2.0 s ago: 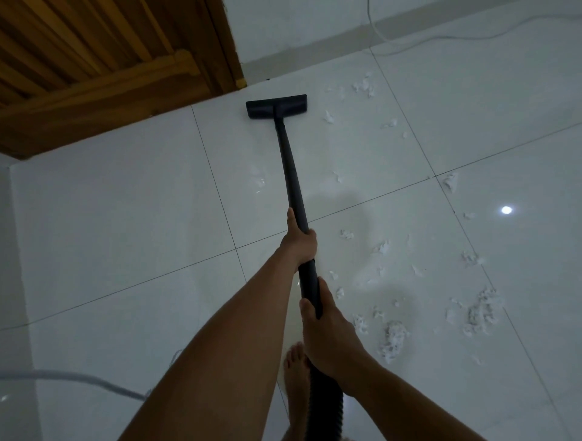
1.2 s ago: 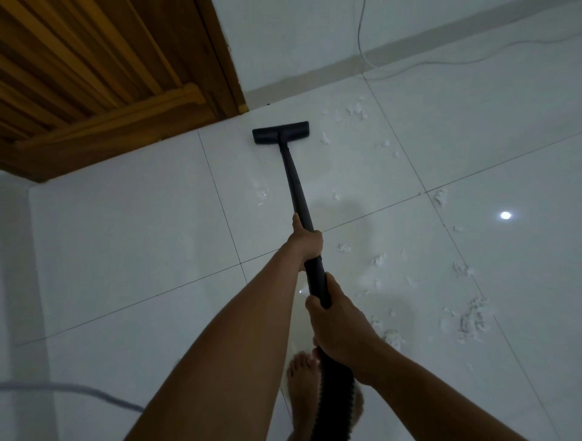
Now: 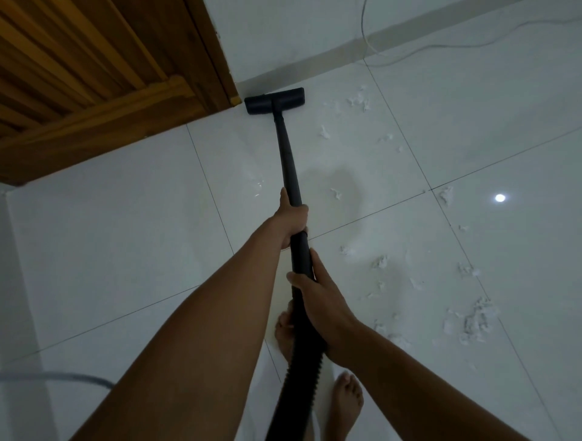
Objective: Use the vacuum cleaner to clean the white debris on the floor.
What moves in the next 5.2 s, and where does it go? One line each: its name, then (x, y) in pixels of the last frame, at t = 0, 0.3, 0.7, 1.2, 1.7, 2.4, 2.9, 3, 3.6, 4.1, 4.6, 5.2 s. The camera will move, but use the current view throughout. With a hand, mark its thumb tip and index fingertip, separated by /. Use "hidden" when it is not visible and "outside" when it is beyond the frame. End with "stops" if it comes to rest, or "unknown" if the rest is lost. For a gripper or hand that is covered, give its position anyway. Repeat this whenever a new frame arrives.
black vacuum wand with floor nozzle and hose: (291, 185) (293, 200) (304, 251) (322, 354) outside outside outside outside outside outside outside outside
left hand: (303, 210)/(284, 189) (307, 222)/(284, 199) (315, 270)/(292, 244) (335, 367)/(308, 331) outside/(314, 430) outside outside outside outside outside outside outside
right hand: (290, 273)/(302, 246) (297, 291)/(297, 268) (307, 363)/(310, 333) outside outside outside outside outside outside outside outside outside

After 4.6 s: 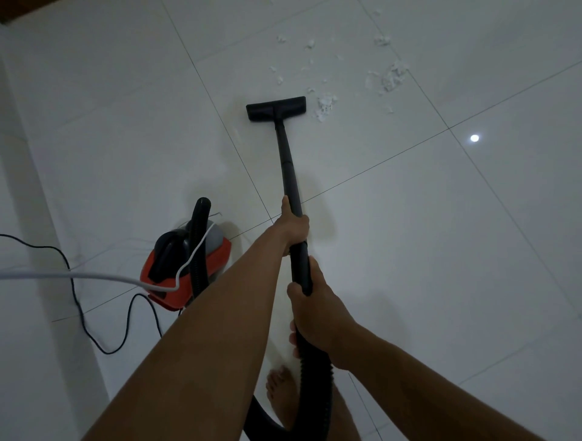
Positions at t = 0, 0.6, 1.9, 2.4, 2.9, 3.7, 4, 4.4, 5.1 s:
black vacuum wand with floor nozzle and hose: (291, 188) (294, 149) (280, 62) (279, 53) (277, 66) (276, 43) (275, 31) (269, 7) outside
left hand: (304, 218)/(283, 196) (305, 181)/(284, 161) (293, 98)/(273, 84) (292, 89)/(272, 75) (292, 105)/(271, 91) (293, 91)/(273, 79) (293, 82)/(273, 71) (285, 54)/(267, 43) outside
right hand: (284, 285)/(291, 254) (298, 232)/(304, 208) (282, 127)/(287, 113) (281, 112)/(288, 100) (278, 125)/(283, 116) (280, 82)/(280, 86) (279, 64)/(280, 72) (269, 40)/(274, 45) outside

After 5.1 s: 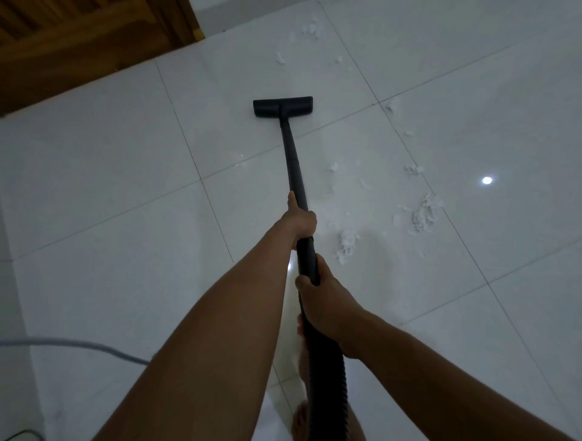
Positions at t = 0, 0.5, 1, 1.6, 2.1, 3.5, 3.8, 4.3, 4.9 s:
black vacuum wand with floor nozzle and hose: (296, 186) (298, 142) (297, 125) (293, 103) (282, 53) (267, 16) (272, 37) (288, 133) (295, 304)
left hand: (310, 217)/(289, 191) (310, 175)/(290, 153) (310, 160)/(290, 139) (305, 138)/(284, 121) (295, 93)/(276, 79) (281, 58)/(265, 46) (286, 84)/(269, 69) (306, 178)/(283, 154) (311, 332)/(286, 290)
right hand: (300, 279)/(300, 253) (304, 221)/(307, 200) (303, 201)/(304, 183) (294, 167)/(300, 149) (281, 104)/(291, 95) (263, 55)/(272, 52) (269, 76)/(277, 79) (291, 207)/(294, 196) outside/(308, 406)

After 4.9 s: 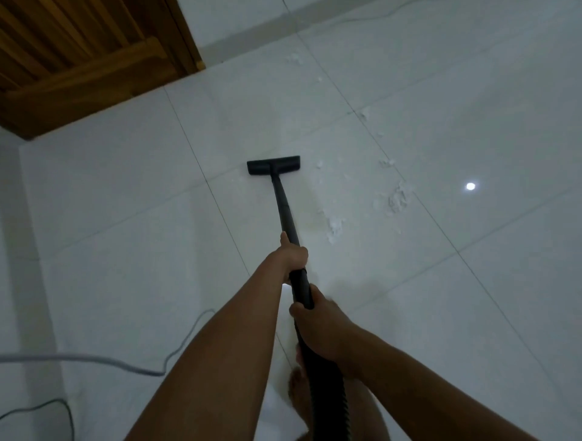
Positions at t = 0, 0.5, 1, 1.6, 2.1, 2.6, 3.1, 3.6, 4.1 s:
black vacuum wand with floor nozzle and hose: (288, 227) (309, 323) outside outside outside (394, 419) (383, 365) (367, 315) (357, 279)
left hand: (302, 256)/(282, 232) (323, 345)/(299, 313) outside/(331, 410) outside outside/(377, 437) (399, 434)/(369, 387) (389, 381)/(361, 345) (375, 333)/(349, 304) (363, 300)/(340, 274)
right hand: (296, 304)/(300, 286) outside/(328, 402) outside outside outside outside outside (388, 425)/(384, 391) (368, 376)/(369, 346)

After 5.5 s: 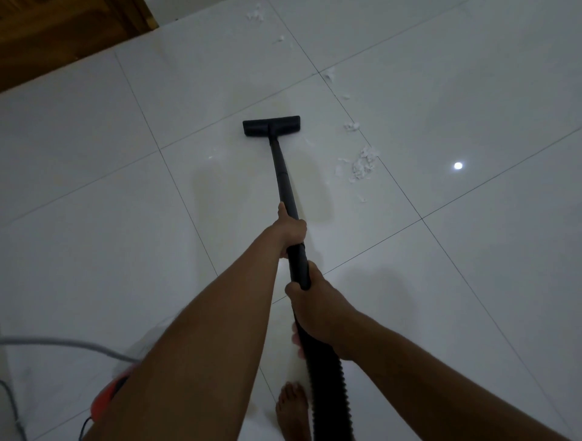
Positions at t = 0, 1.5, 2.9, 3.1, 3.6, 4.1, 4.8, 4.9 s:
black vacuum wand with floor nozzle and hose: (287, 199) (322, 256) (324, 136) (314, 131) (297, 93) (295, 81) (324, 139) (327, 157)
left hand: (300, 226)/(280, 201) (330, 285)/(309, 250) (330, 170)/(312, 150) (322, 167)/(303, 148) (308, 130)/(288, 114) (304, 122)/(288, 106) (337, 178)/(314, 161) (338, 198)/(316, 177)
right hand: (290, 285)/(294, 267) (325, 377)/(325, 354) (329, 201)/(328, 191) (322, 194)/(322, 184) (304, 144)/(306, 141) (293, 124)/(296, 126) (338, 203)/(336, 205) (341, 231)/(338, 230)

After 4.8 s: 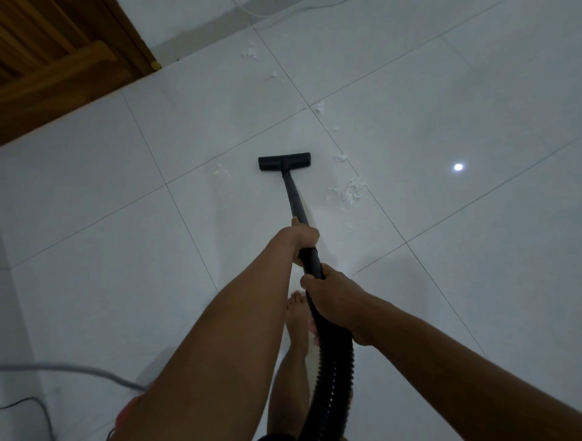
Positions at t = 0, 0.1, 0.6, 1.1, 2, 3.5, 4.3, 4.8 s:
black vacuum wand with floor nozzle and hose: (298, 215) (301, 229) (308, 315) (309, 420) outside (372, 394) (373, 346) (377, 319)
left hand: (312, 239)/(295, 220) (314, 255)/(297, 233) (320, 336)/(300, 302) (319, 427)/(305, 382) outside (372, 403)/(354, 360) (373, 360)/(355, 323) (378, 335)/(360, 300)
right hand: (303, 282)/(304, 277) (305, 304)/(306, 297) (314, 424)/(317, 393) outside outside outside outside/(372, 429) (378, 423)/(379, 393)

